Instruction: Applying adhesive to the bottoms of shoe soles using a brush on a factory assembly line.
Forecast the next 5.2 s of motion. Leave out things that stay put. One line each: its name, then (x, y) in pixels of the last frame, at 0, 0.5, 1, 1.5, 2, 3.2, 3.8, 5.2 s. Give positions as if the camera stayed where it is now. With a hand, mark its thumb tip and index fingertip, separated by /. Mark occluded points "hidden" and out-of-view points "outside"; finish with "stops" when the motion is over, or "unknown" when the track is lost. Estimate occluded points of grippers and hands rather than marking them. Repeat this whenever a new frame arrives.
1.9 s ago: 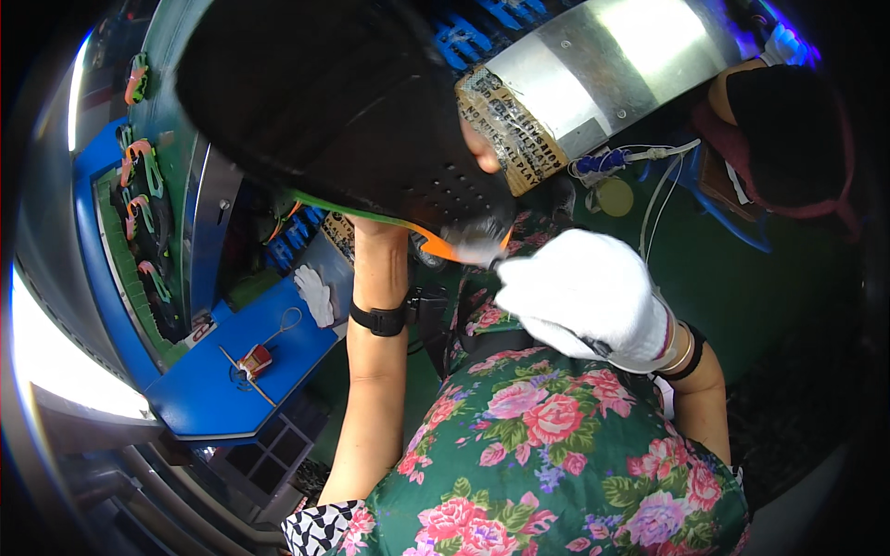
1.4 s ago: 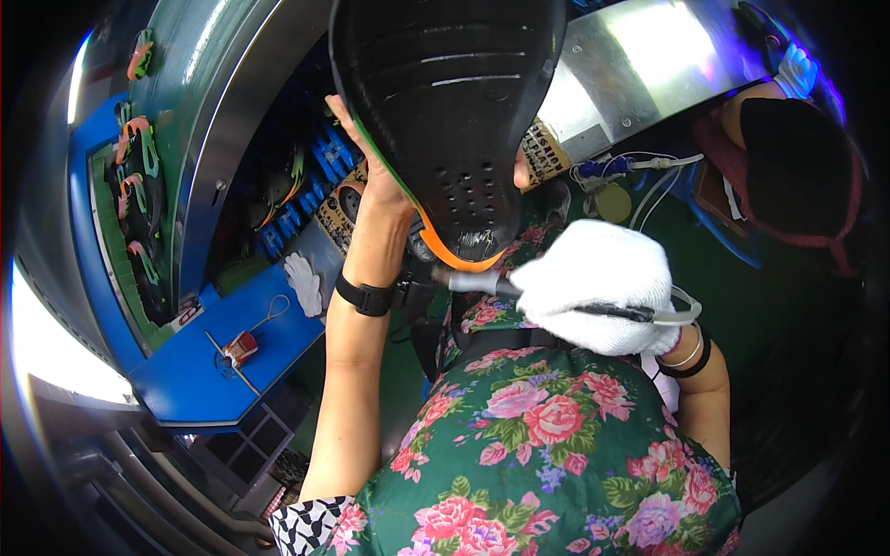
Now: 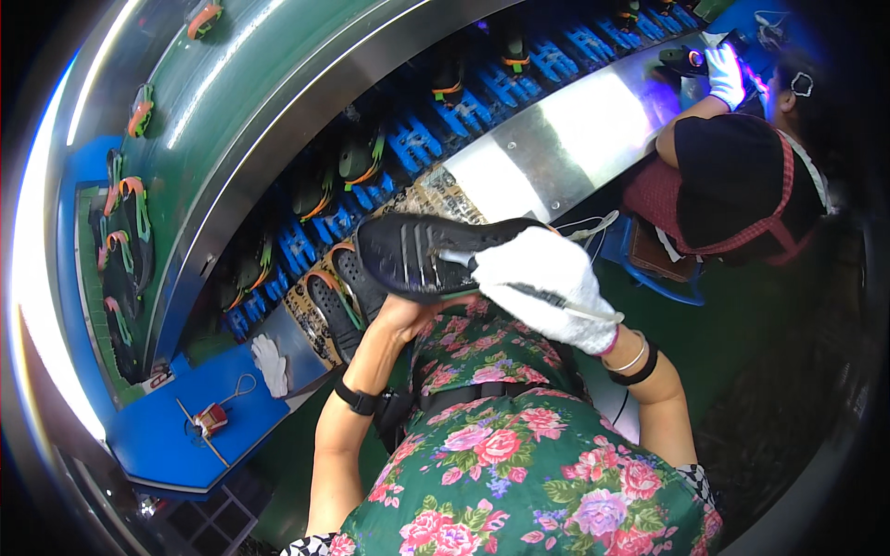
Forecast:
black shoe sole with orange and green trim: (445, 254) (436, 240) (443, 214) (423, 233) (399, 203) (385, 198) (423, 206) (472, 249)
adhesive brush with feed tube: (473, 261) (468, 260) (423, 232) (449, 228) (421, 290) (454, 320) (462, 296) (454, 336)
left hand: (432, 260)/(459, 252) (383, 264)/(459, 241) (415, 271)/(472, 254) (385, 255)/(466, 224) (364, 221)/(444, 171) (323, 239)/(421, 161) (353, 212)/(457, 190) (415, 232)/(447, 240)
right hand: (495, 287)/(490, 274) (494, 294)/(489, 283) (463, 302)/(441, 264) (481, 289)/(468, 256) (461, 320)/(445, 308) (481, 352)/(473, 338) (491, 322)/(485, 317) (496, 367)/(473, 366)

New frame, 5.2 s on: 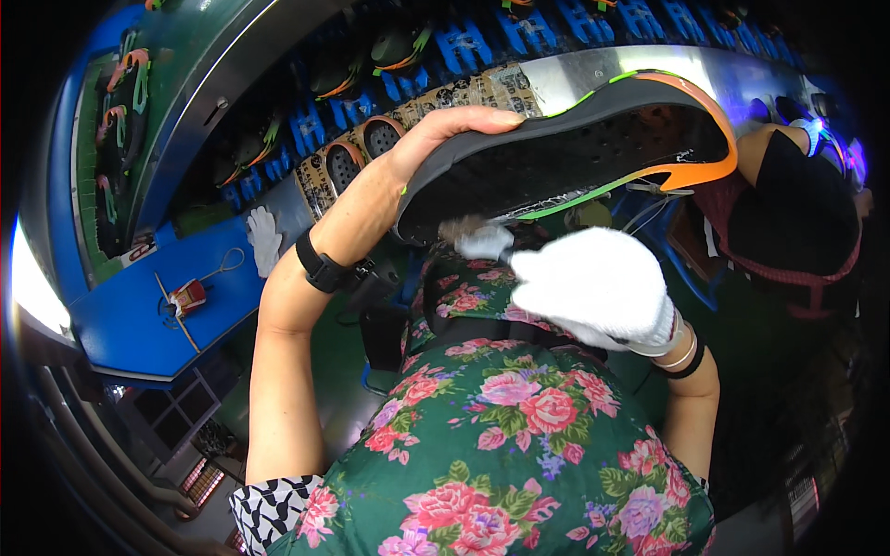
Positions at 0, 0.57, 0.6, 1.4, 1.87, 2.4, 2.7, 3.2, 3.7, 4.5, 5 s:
black shoe sole with orange and green trim: (556, 156) (556, 157) (557, 153) (534, 127) (479, 98) (314, 86) (223, 111) (146, 12) stops
adhesive brush with feed tube: (503, 252) (503, 252) (497, 264) (554, 163) (492, 229) (590, 223) (568, 204) (523, 193) (522, 189) (528, 170) (533, 174)
left hand: (492, 112)/(526, 135) (481, 111)/(518, 127) (478, 110)/(517, 126) (470, 109)/(543, 125) (411, 96)/(508, 112) (267, 137)/(358, 79) (202, 184)/(284, 105) (144, 101)/(216, 28) (190, 60)/(127, 86) outside outside
right hand: (540, 303)/(519, 294) (538, 312)/(512, 293) (534, 315)/(509, 297) (582, 184)/(581, 164) (522, 256)/(519, 240) (622, 233)/(620, 211) (603, 210)/(597, 193) (547, 197)/(541, 179) (545, 192)/(541, 177) (552, 178)/(549, 166) (554, 182)/(550, 170)

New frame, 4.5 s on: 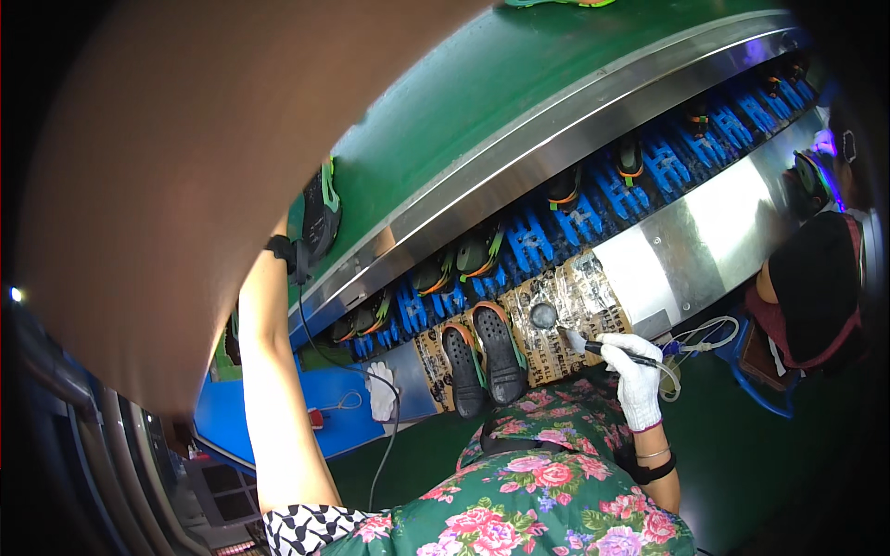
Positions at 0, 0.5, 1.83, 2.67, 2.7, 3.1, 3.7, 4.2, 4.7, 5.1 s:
adhesive brush with feed tube: (590, 346) (593, 349) (639, 362) (603, 366) (596, 364) (573, 365) (532, 358) (556, 346) (536, 386) (562, 370)
black shoe sole with orange and green trim: hidden hidden (458, 88) (549, 308) (554, 313) (564, 351) (566, 329) (542, 327) (540, 322) (534, 324)
left hand: (319, 158)/(315, 148) (328, 168)/(325, 147) (383, 108)/(404, 114) (547, 337)/(550, 311) (554, 345)/(556, 317) (481, 337)/(559, 313) (496, 357)/(568, 342) (497, 355)/(552, 315) (494, 349)/(553, 327) (483, 346)/(551, 323)
right hand: (608, 350)/(606, 340) (609, 353)/(608, 343) (653, 369)/(651, 357) (633, 386)/(637, 369) (623, 386)/(628, 369) (599, 393)/(603, 385) (560, 425)/(545, 391) (575, 401)/(566, 380) (562, 423)/(555, 407) (583, 411)/(576, 394)

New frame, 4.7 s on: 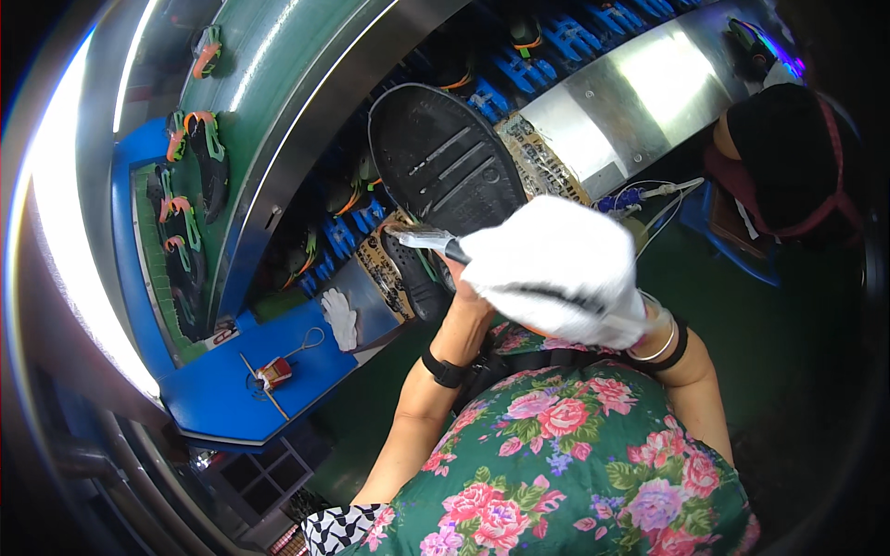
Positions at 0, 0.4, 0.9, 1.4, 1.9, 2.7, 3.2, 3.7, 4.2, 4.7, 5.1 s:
adhesive brush with feed tube: (453, 249) (483, 226) (490, 262) (508, 253) (511, 257) (526, 253) (531, 253) (532, 253) (518, 268) (518, 282) (545, 252)
black shoe sole with orange and green trim: (459, 195) (456, 200) (446, 180) (419, 181) (411, 169) (396, 164) (386, 155) (374, 147) (389, 136) (401, 129) (396, 138)
left hand: (417, 236)/(474, 196) (407, 236)/(474, 197) (400, 223)/(507, 187) (364, 218)/(475, 168) (348, 225)/(465, 158) (341, 229)/(454, 154) (328, 210)/(457, 149) (366, 201)/(451, 143) (318, 217)/(463, 126) (351, 207)/(466, 110) (372, 189)/(458, 125)
right hand: (500, 288)/(481, 268) (522, 270)/(505, 248) (523, 301)/(506, 289) (538, 292)/(525, 278) (546, 292)/(539, 270) (560, 286)/(549, 270) (562, 288)/(553, 269) (565, 296)/(554, 277) (550, 315)/(536, 301) (562, 329)/(532, 321) (573, 300)/(569, 292)

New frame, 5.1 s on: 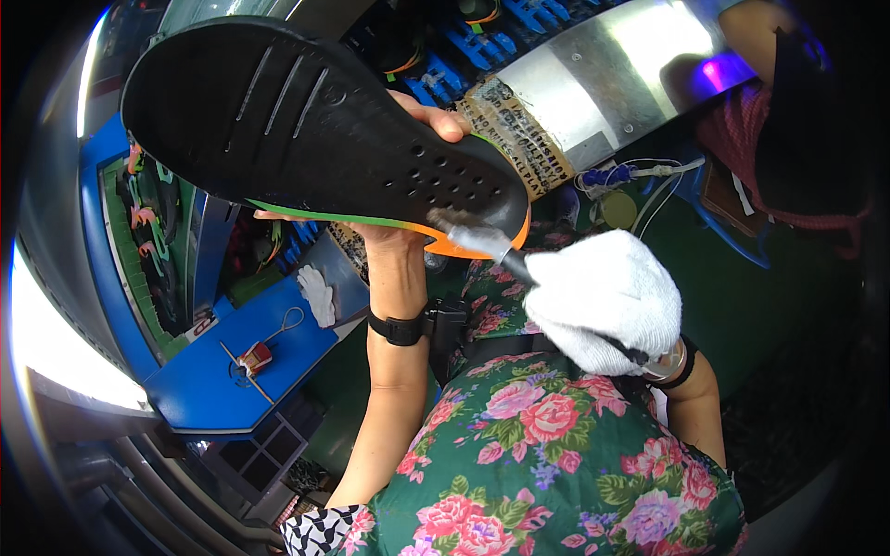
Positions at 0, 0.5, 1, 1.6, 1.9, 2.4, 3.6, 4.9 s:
adhesive brush with feed tube: (510, 259) (504, 281) (496, 296) (516, 266) (516, 277) (502, 294) (506, 261) (494, 293)
black shoe sole with orange and green trim: (327, 139) (302, 165) (313, 156) (337, 146) (345, 145) (356, 139) (438, 132) (485, 174)
left hand: (304, 203)/(403, 114) (367, 202)/(412, 141) (355, 185)/(423, 133) (346, 198)/(444, 143) (363, 208)/(443, 154) (348, 200)/(459, 151) (308, 143)/(440, 69) (420, 110)/(509, 132)
right hand: (542, 311)/(535, 309) (540, 319)/(535, 308) (528, 350)/(507, 343) (543, 307)/(534, 293) (548, 307)/(549, 302) (534, 335)/(518, 329) (535, 297)/(520, 287) (530, 295)/(521, 280)

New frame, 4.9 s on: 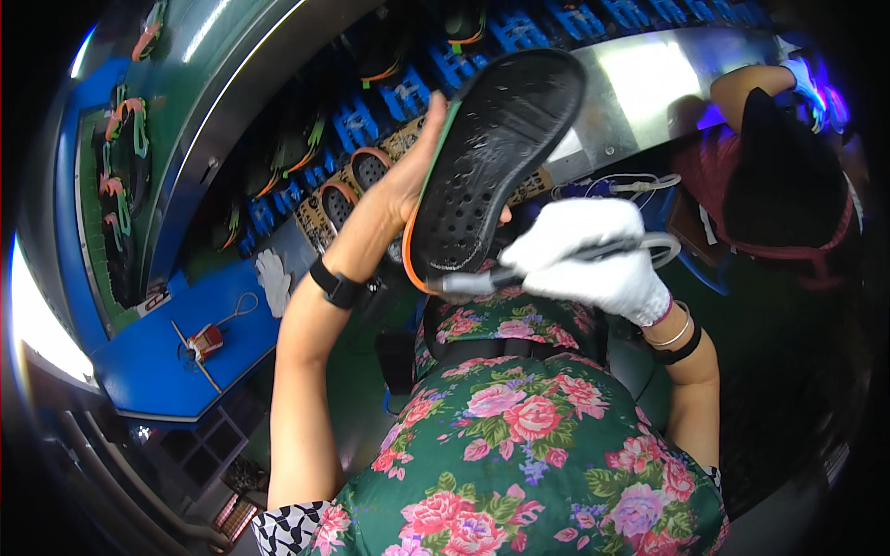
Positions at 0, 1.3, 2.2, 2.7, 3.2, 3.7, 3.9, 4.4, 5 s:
adhesive brush with feed tube: (498, 278) (540, 129) (526, 168) (477, 253) (515, 228) (479, 324) (483, 270) (477, 298) (490, 269)
black shoe sole with orange and green trim: (487, 167) (496, 165) (450, 134) (438, 107) (421, 116) (440, 127) (453, 126) (503, 134) (542, 162)
left hand: (435, 94)/(516, 131) (437, 185)/(526, 171) (381, 152)/(509, 110) (376, 120)/(515, 75) (364, 132)/(499, 86) (350, 154)/(489, 87) (355, 145)/(495, 97) (404, 139)/(510, 126) (435, 149)/(492, 157)
right hand: (533, 283)/(527, 266) (552, 221)/(546, 191) (543, 232)/(547, 209) (509, 298)/(499, 288) (536, 276)/(533, 264) (516, 340)/(509, 327) (509, 309)/(496, 300) (512, 337)/(491, 328) (526, 319)/(503, 311)

